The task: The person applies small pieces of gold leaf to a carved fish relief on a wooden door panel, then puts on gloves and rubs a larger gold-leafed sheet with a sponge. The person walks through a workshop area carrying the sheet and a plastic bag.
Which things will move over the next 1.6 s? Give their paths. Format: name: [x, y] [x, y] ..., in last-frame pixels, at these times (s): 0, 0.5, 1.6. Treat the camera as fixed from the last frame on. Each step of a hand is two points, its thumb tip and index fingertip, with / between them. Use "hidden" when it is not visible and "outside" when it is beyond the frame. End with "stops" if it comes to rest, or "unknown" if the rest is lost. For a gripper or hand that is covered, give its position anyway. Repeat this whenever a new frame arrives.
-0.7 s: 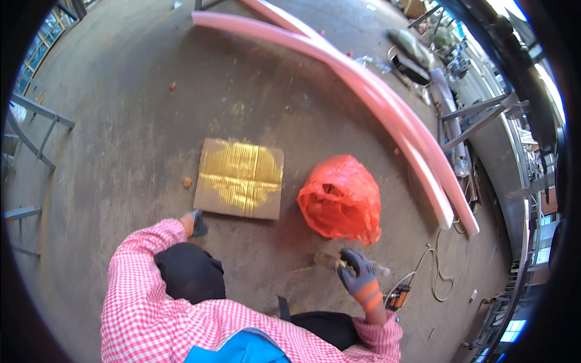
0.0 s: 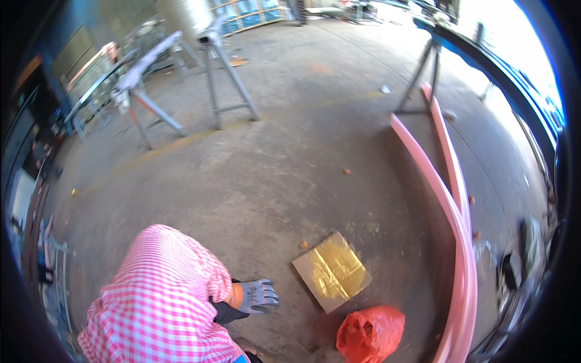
left hand: [264, 313]/[276, 304] [198, 263]/[197, 261] [196, 157]/[196, 165]
right hand: [333, 346]/[343, 338] [258, 212]/[264, 198] [260, 47]/[258, 49]

